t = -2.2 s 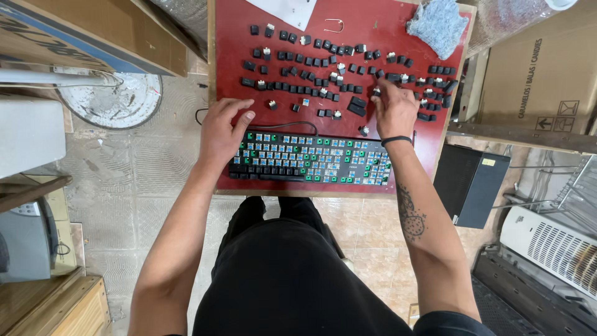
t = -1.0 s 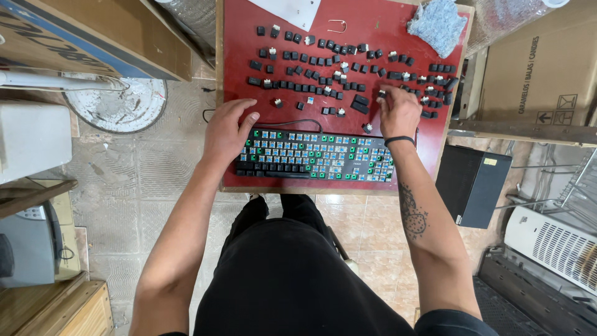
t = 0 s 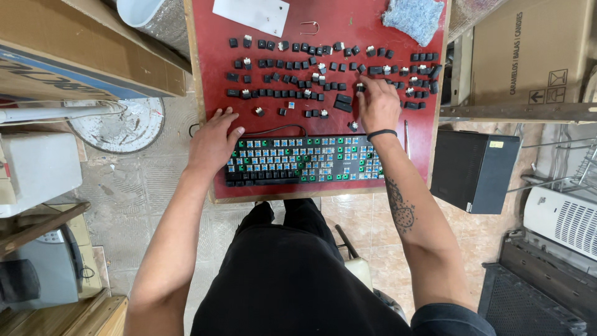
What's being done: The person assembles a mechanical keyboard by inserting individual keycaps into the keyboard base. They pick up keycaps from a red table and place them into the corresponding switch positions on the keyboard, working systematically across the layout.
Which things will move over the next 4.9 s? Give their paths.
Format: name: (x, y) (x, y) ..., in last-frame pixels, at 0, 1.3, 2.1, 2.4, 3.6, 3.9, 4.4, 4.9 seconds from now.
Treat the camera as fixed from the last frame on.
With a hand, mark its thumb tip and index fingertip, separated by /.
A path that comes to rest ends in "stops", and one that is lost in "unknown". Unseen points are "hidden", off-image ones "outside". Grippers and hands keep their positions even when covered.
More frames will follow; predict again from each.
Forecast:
black keycap: (255, 93) (255, 93) (255, 93) (256, 91) (242, 152) (237, 160) (235, 159) (222, 151)
left hand: (242, 127)/(239, 116) (242, 124)/(239, 114) (242, 124)/(238, 113) (209, 135)/(212, 122) (237, 152)/(240, 138) (235, 161)/(235, 143) (241, 167)/(236, 148) (221, 151)/(222, 137)
right hand: (358, 94)/(361, 78) (309, 97)/(310, 90) (303, 87)/(299, 83) (256, 96)/(255, 83) (237, 160)/(244, 145) (234, 168)/(243, 150) (239, 160)/(226, 148) (228, 154)/(227, 139)

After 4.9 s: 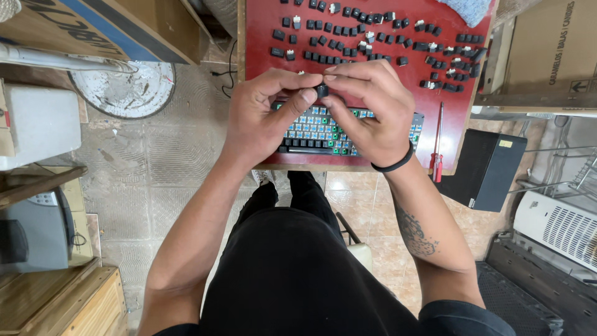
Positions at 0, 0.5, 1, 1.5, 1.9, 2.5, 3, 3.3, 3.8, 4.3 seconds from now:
black keycap: (321, 91) (304, 108) (284, 119) (278, 119) (281, 119) (280, 118) (282, 118) (280, 118) (326, 88) hidden
left hand: (315, 94)/(316, 79) (258, 106)/(259, 95) (264, 122)/(267, 112) (275, 125)/(276, 116) (276, 121)/(275, 117) (261, 115)/(262, 102) (261, 115)/(262, 104) (261, 116)/(262, 103) (262, 116)/(262, 103) (273, 119)/(274, 111)
right hand: (326, 96)/(329, 79) (308, 112)/(305, 102) (288, 125)/(283, 116) (285, 123)/(281, 115) (286, 123)/(282, 116) (285, 120)/(281, 116) (284, 124)/(282, 115) (281, 128)/(281, 110) (323, 91)/(318, 91) (360, 108)/(355, 102)

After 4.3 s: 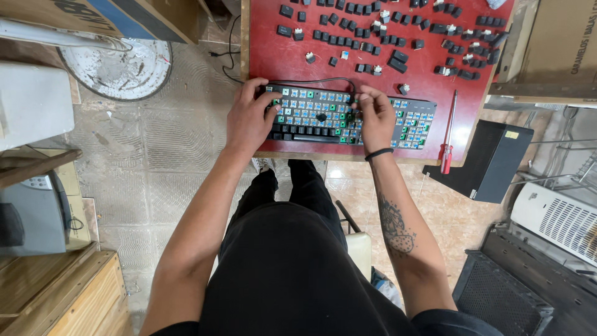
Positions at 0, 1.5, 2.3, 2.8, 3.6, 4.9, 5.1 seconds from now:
black keycap with white switch: hidden outside outside (296, 92) (286, 91) stops
left hand: (277, 105)/(279, 96) (271, 107)/(282, 98) (234, 111)/(240, 99) (269, 97)/(274, 84) stops
right hand: (369, 95)/(364, 88) (327, 73)/(332, 63) outside (298, 99)/(295, 86) (293, 96)/(289, 91) (293, 88)/(289, 85) (294, 90)/(292, 87)

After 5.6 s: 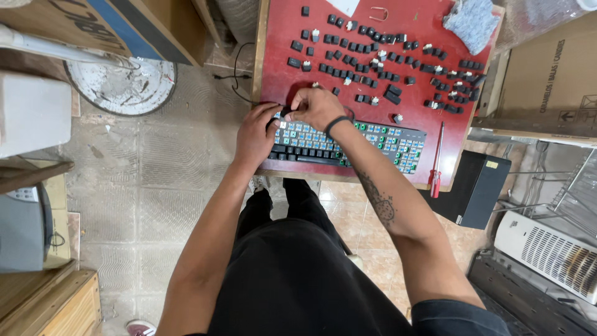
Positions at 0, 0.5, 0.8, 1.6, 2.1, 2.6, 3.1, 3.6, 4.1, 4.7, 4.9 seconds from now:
black keycap: (305, 11) (305, 11) (304, 17) (276, 109) (288, 105) (276, 116) stops
left hand: (278, 120)/(282, 107) (267, 119)/(273, 106) (263, 118)/(270, 107) (269, 118)/(275, 110) (270, 118)/(276, 109) (271, 117)/(276, 112) (274, 117)/(276, 112) (273, 115)/(274, 110) (270, 112)/(274, 108) (275, 115)/(274, 107) (275, 114)/(274, 107)
right hand: (291, 118)/(295, 108) (320, 34)/(311, 25) (308, 17)/(298, 10) (280, 117)/(278, 108) (293, 104)/(290, 98) (279, 118)/(278, 107) (281, 119)/(278, 112) (279, 116)/(278, 116) (288, 107)/(281, 104) (282, 109)/(278, 103) (294, 107)/(291, 100)

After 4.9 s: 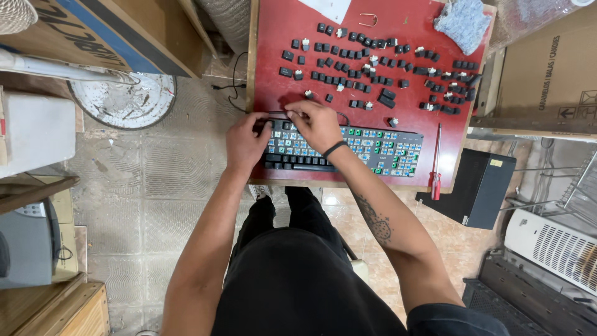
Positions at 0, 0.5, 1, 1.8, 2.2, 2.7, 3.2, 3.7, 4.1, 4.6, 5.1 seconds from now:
black keycap: (296, 44) (296, 44) (293, 41) (264, 109) (269, 127) (280, 128) (300, 91) (289, 88) stops
left hand: (270, 122)/(268, 115) (266, 110)/(266, 100) (293, 46)/(295, 30) (268, 115)/(266, 103) (275, 136)/(270, 118) (278, 131)/(274, 107) (272, 139)/(273, 135) (270, 145)/(271, 134) (272, 142)/(276, 130) (264, 144)/(273, 137) (265, 148)/(275, 136)
right hand: (288, 114)/(284, 107) (326, 113)/(322, 106) (350, 118)/(346, 113) (332, 139)/(329, 134) (302, 142)/(298, 134) (287, 132)/(284, 121) (303, 99)/(300, 87) (293, 91)/(291, 81) (315, 96)/(313, 87) (324, 116)/(321, 110) (323, 117)/(320, 111)

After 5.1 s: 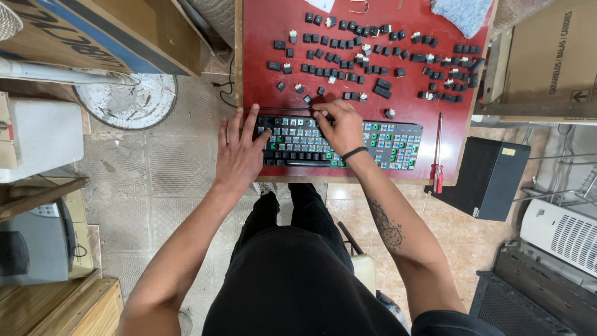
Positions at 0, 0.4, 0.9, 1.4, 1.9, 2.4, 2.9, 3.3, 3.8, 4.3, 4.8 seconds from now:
black keycap with white switch: (293, 36) (293, 36) (293, 36) (295, 32) (311, 41) (312, 40) (304, 54) (282, 122) (264, 120) stops
left hand: (259, 147)/(268, 134) (259, 146)/(268, 136) (268, 68)/(273, 53) (297, 32)/(297, 26) (308, 37)/(314, 33) (301, 37)/(312, 23) (284, 51)/(293, 31) (247, 113)/(252, 105) (259, 132)/(257, 124) stops
right hand: (317, 113)/(313, 107) (325, 100)/(322, 95) (336, 96)/(334, 91) (346, 102)/(343, 97) (310, 54)/(315, 25) (312, 47)/(316, 35) (304, 61)/(307, 50) (285, 124)/(278, 113) (277, 135)/(272, 128) (278, 132)/(275, 128) (276, 129)/(273, 126)

